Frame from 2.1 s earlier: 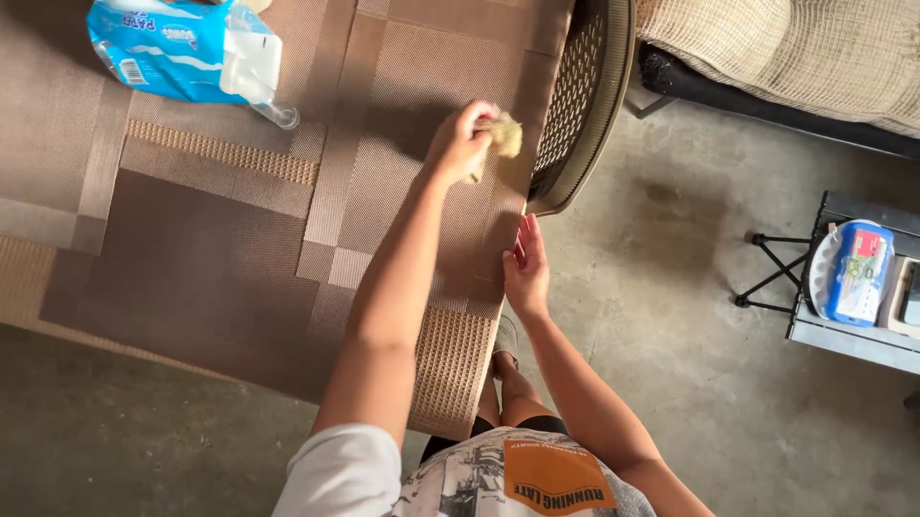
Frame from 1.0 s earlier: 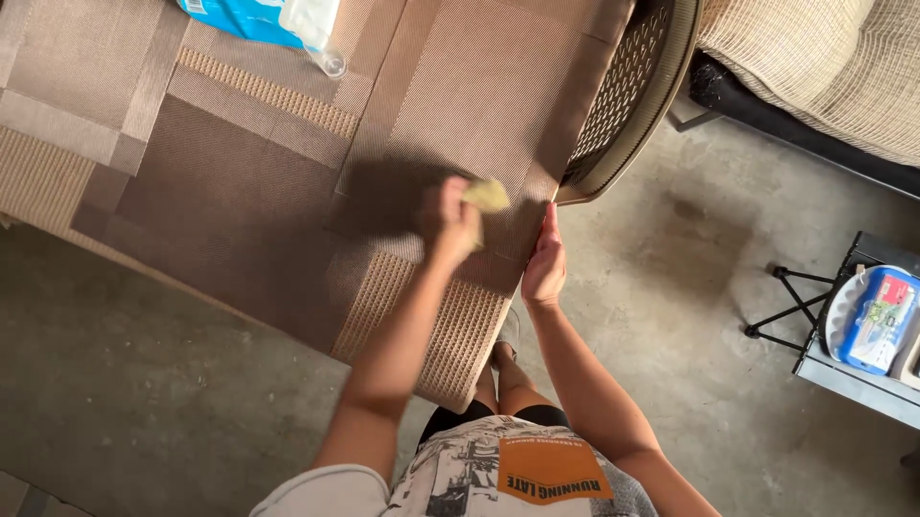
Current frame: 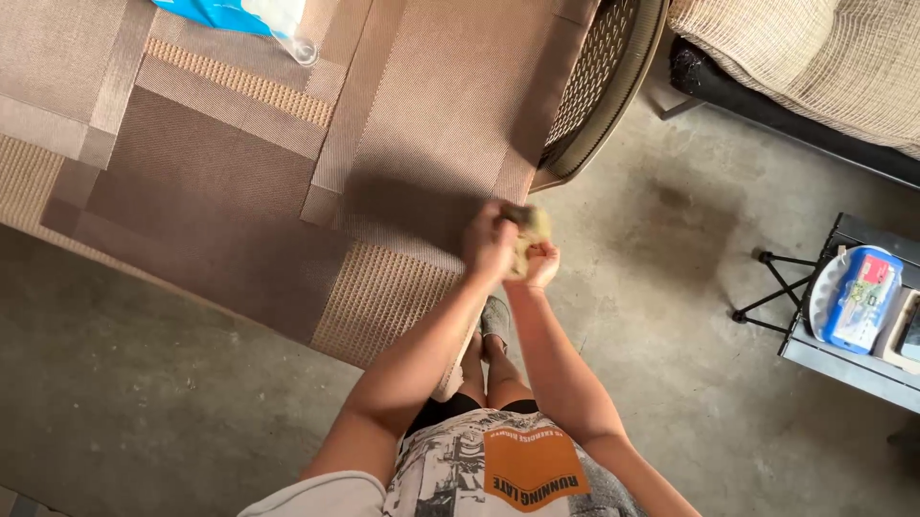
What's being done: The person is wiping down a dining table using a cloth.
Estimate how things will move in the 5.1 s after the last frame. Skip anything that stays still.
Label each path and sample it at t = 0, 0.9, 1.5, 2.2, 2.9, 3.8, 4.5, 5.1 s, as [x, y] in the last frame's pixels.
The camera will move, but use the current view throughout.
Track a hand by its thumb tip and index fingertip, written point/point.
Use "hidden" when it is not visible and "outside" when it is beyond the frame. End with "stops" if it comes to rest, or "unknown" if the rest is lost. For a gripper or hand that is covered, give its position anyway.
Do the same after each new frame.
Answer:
olive green cleaning cloth: [529, 234] [533, 250] [489, 236] [445, 187] [467, 244] [285, 488] outside outside
left hand: [509, 221]/[511, 210] [520, 230]/[526, 221] [473, 214]/[482, 209] [432, 178]/[430, 181] [443, 224]/[467, 217] [262, 513]/[247, 490] outside outside
right hand: [548, 239]/[533, 214] [555, 242]/[532, 223] [517, 236]/[513, 236] [555, 240]/[536, 213] [556, 227]/[539, 199] [320, 354]/[290, 362] [163, 450]/[133, 459] outside

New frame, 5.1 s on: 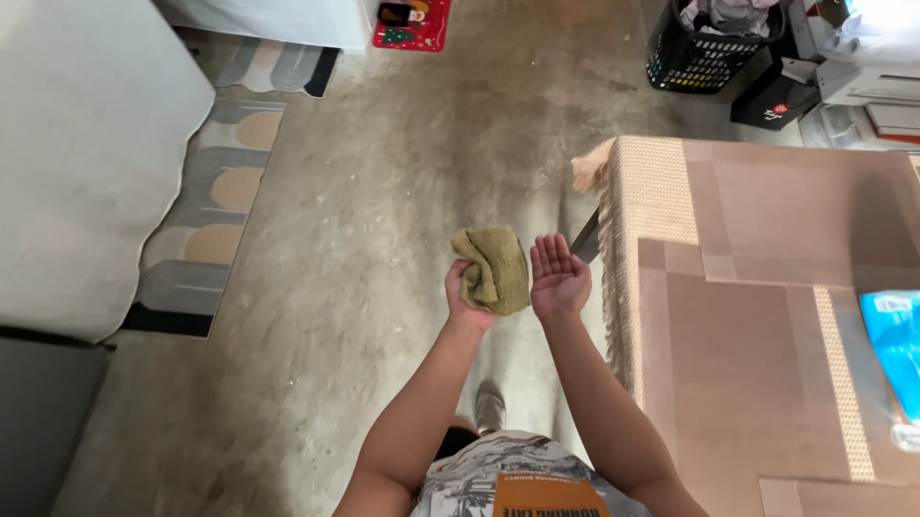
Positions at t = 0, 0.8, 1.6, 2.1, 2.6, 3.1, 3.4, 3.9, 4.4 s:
olive green cleaning cloth: [492, 269] [506, 59] outside outside outside outside outside outside outside
left hand: [470, 257]/[493, 242] [492, 44]/[512, 34] outside outside outside outside outside outside outside
right hand: [573, 257]/[557, 235] [580, 83]/[572, 64] [713, 3]/outside [802, 16]/[814, 6] [892, 59]/[910, 54] outside outside outside outside

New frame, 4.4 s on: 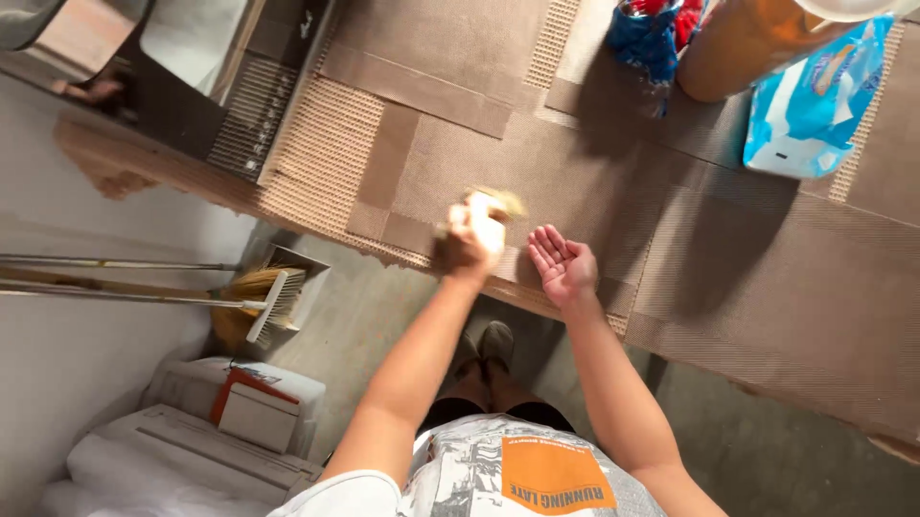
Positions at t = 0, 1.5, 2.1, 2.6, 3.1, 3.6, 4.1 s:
olive green cleaning cloth: [492, 208] [567, 143] [638, 157] [570, 222] [474, 205] [600, 216] [603, 336]
left hand: [494, 221]/[490, 206] [557, 155]/[576, 137] [641, 152]/[658, 138] [564, 216]/[579, 204] [467, 219]/[461, 204] [579, 209]/[599, 199] [604, 321]/[614, 311]
right hand: [568, 242]/[546, 227] [613, 280]/[591, 268] [601, 301]/[576, 292] [580, 291]/[556, 288] [571, 276]/[547, 271] [552, 329]/[528, 336] [568, 322]/[539, 320]

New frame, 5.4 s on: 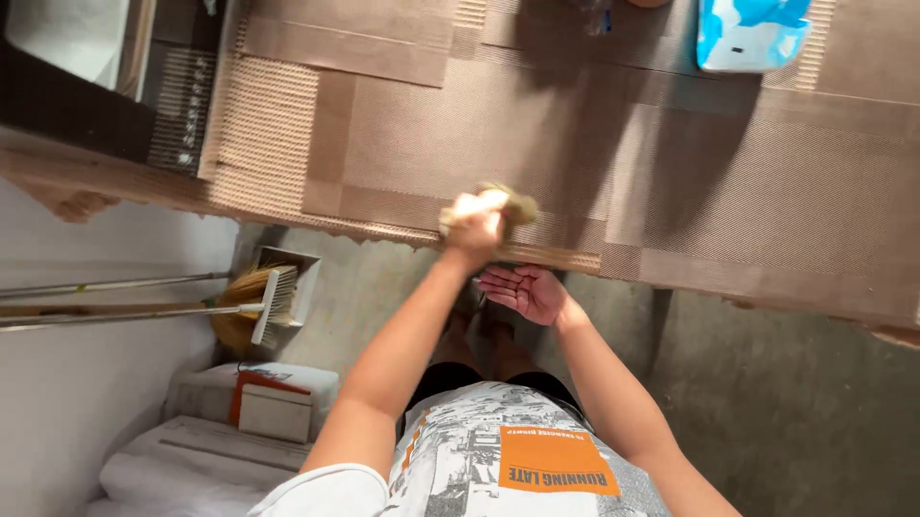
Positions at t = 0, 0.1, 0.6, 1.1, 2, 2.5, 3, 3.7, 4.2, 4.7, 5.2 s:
olive green cleaning cloth: [503, 210] [530, 230] [572, 209] [500, 197] outside outside outside outside outside outside outside
left hand: [500, 215]/[501, 207] [536, 236]/[543, 228] [579, 201]/[583, 188] [493, 177]/[505, 176] outside [424, 15]/outside outside outside outside outside outside
right hand: [516, 268]/[489, 270] [529, 268]/[509, 273] [551, 273]/[523, 271] [522, 260]/[494, 268] [434, 60]/[404, 51] [440, 67]/[413, 68] [439, 60]/[412, 58] [433, 38]/[408, 37] stops

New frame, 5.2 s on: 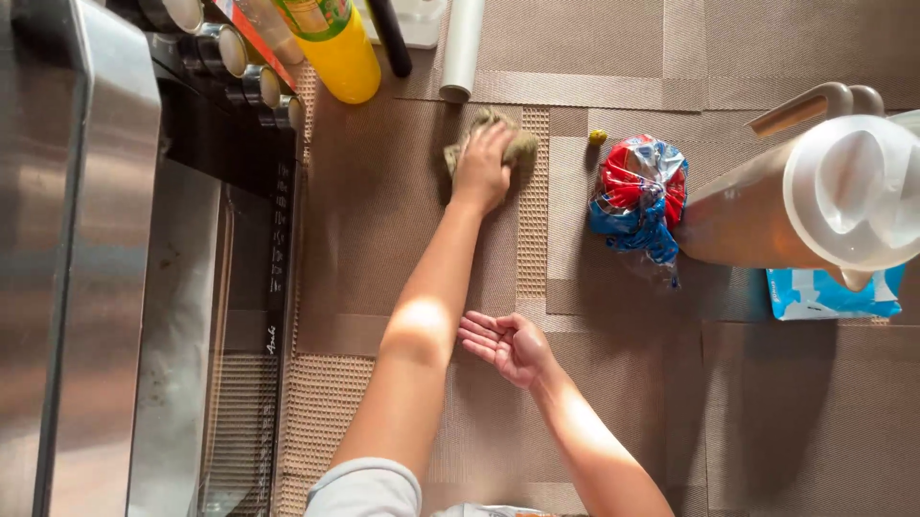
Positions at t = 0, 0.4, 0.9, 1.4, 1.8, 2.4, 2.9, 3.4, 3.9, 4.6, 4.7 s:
olive green cleaning cloth: [493, 142] [452, 298] [411, 297] [396, 270] [411, 236] [457, 152] [463, 297] [520, 368] [646, 356] outside outside
left hand: [501, 162]/[510, 128] [466, 325]/[475, 297] [428, 317]/[420, 280] [409, 289]/[408, 262] [433, 261]/[437, 230] [482, 164]/[484, 140] [484, 320]/[500, 299] [510, 378]/[527, 356] [650, 372]/[683, 353] outside outside/[726, 510]
right hand: [499, 320]/[468, 315] [473, 344]/[444, 348] [504, 338]/[473, 332] [529, 333]/[497, 324] [481, 282]/[448, 278] [505, 259]/[476, 252] [545, 324]/[515, 309] [621, 398]/[593, 374] [716, 477]/[690, 444] outside outside

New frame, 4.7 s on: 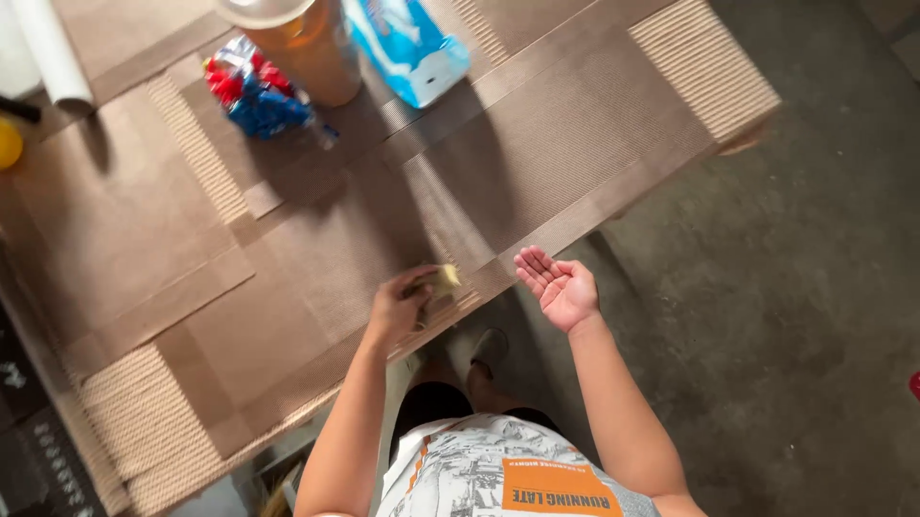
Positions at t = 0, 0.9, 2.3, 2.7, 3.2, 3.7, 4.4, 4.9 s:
olive green cleaning cloth: [433, 283] [593, 153] [880, 179] outside outside outside outside outside
left hand: [431, 285]/[434, 263] [598, 169]/[626, 163] [885, 152]/[900, 143] outside outside outside outside outside
right hand: [558, 264]/[533, 249] [583, 245]/[555, 234] outside outside outside outside outside outside

